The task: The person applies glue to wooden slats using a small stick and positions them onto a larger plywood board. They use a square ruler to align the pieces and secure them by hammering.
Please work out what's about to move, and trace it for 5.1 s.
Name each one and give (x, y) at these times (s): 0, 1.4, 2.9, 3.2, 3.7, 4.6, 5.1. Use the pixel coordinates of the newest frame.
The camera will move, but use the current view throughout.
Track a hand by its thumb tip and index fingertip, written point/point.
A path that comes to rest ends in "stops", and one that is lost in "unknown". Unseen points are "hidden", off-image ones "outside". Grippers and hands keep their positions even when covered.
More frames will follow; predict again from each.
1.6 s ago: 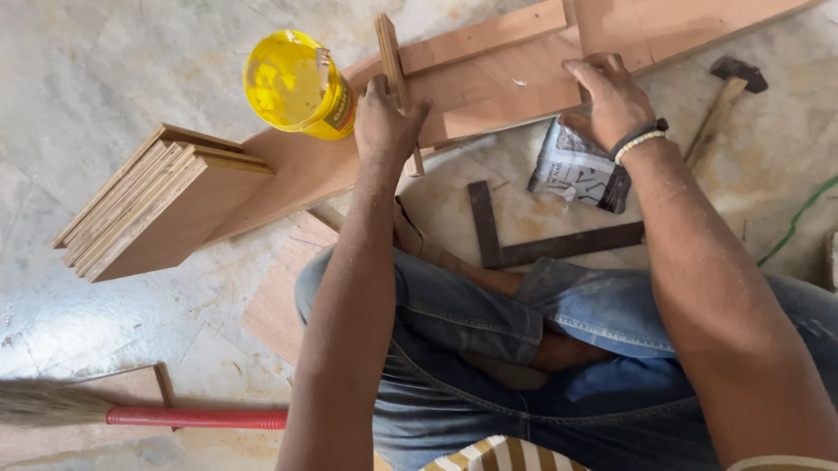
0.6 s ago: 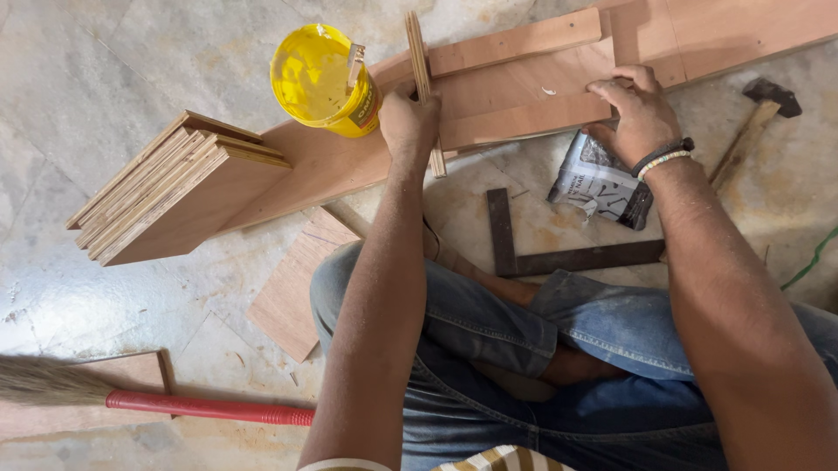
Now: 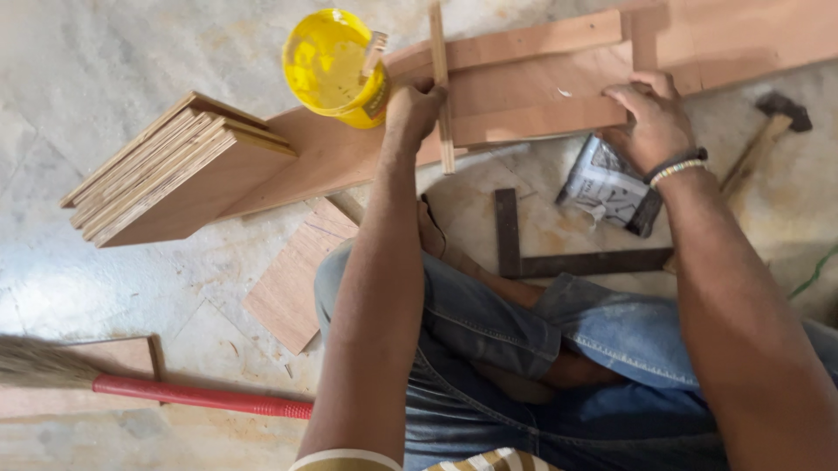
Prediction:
small rectangular plywood piece: (441, 86) (454, 77) (443, 93) (434, 93) (349, 191) (279, 330) (279, 330)
left hand: (444, 87)/(442, 86) (453, 79)/(443, 60) (449, 84)/(438, 79) (444, 108)/(433, 121) (317, 234)/(307, 204) (456, 181)/(447, 151) (457, 95)/(412, 95)
right hand: (599, 141)/(608, 98) (613, 136)/(620, 94) (601, 147)/(610, 99) (613, 143)/(668, 62) (557, 195)/(554, 186) (556, 170)/(557, 176) (607, 145)/(619, 118)

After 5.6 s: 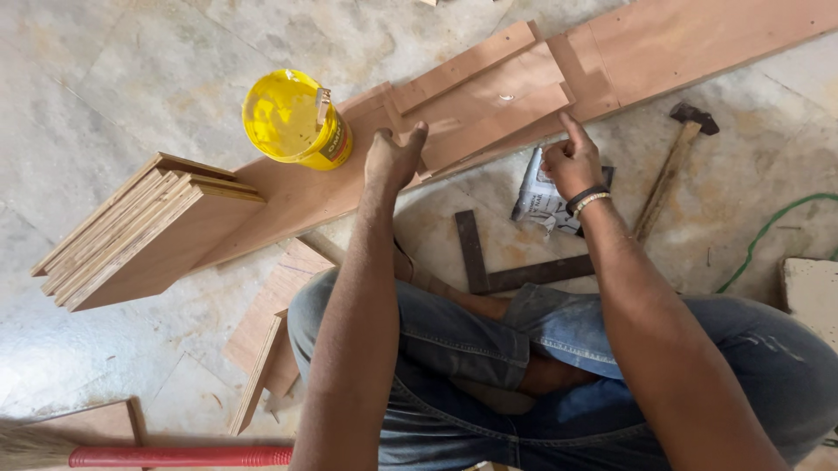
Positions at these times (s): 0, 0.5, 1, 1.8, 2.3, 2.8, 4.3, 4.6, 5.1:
plywood panel with two slats: (479, 101) (473, 82) stops
wooden-handled hammer: (668, 174) (668, 174) (668, 154) (588, 116) (564, 129) (504, 180) (514, 173) (502, 172) (571, 112)
small metal nail: hidden (515, 156) (497, 100) (531, 84) (481, 71) (451, 124) (457, 122) stops
left hand: (426, 123)/(386, 130) (515, 159)/(514, 156) (493, 103)/(493, 96) (531, 84)/(534, 81) (478, 78)/(480, 72) (452, 121)/(451, 116) (442, 155)/(427, 120) stops
right hand: (553, 151)/(562, 121) (514, 159)/(518, 148) (650, 160)/(676, 167) (585, 176)/(583, 155) (573, 190)/(572, 177) (526, 224)/(526, 209) (538, 211)/(538, 200) (534, 217)/(538, 204) (569, 167)/(560, 143)

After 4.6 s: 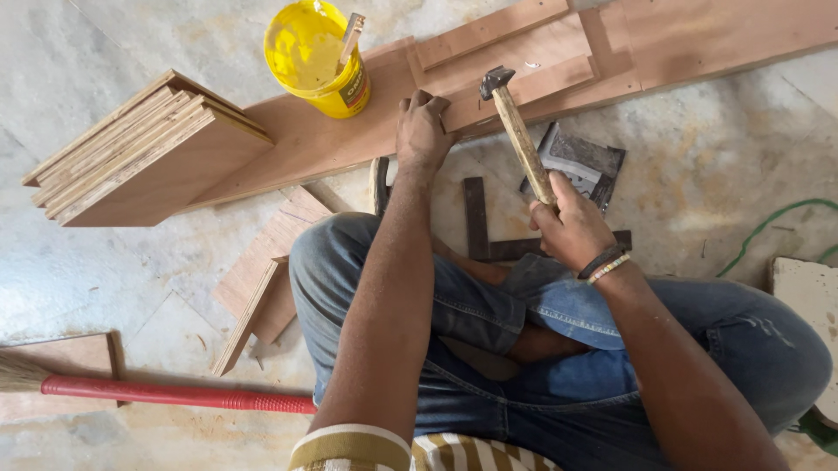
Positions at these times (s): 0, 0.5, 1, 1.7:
wooden-handled hammer: (526, 154) (689, 76) (718, 69) (526, 148)
left hand: (456, 139)/(447, 103) (455, 134)/(449, 104) (451, 130)/(450, 99) (449, 119)/(449, 95)
right hand: (540, 210)/(544, 198) (596, 156)/(591, 131) (587, 165)/(591, 142) (539, 179)/(554, 155)

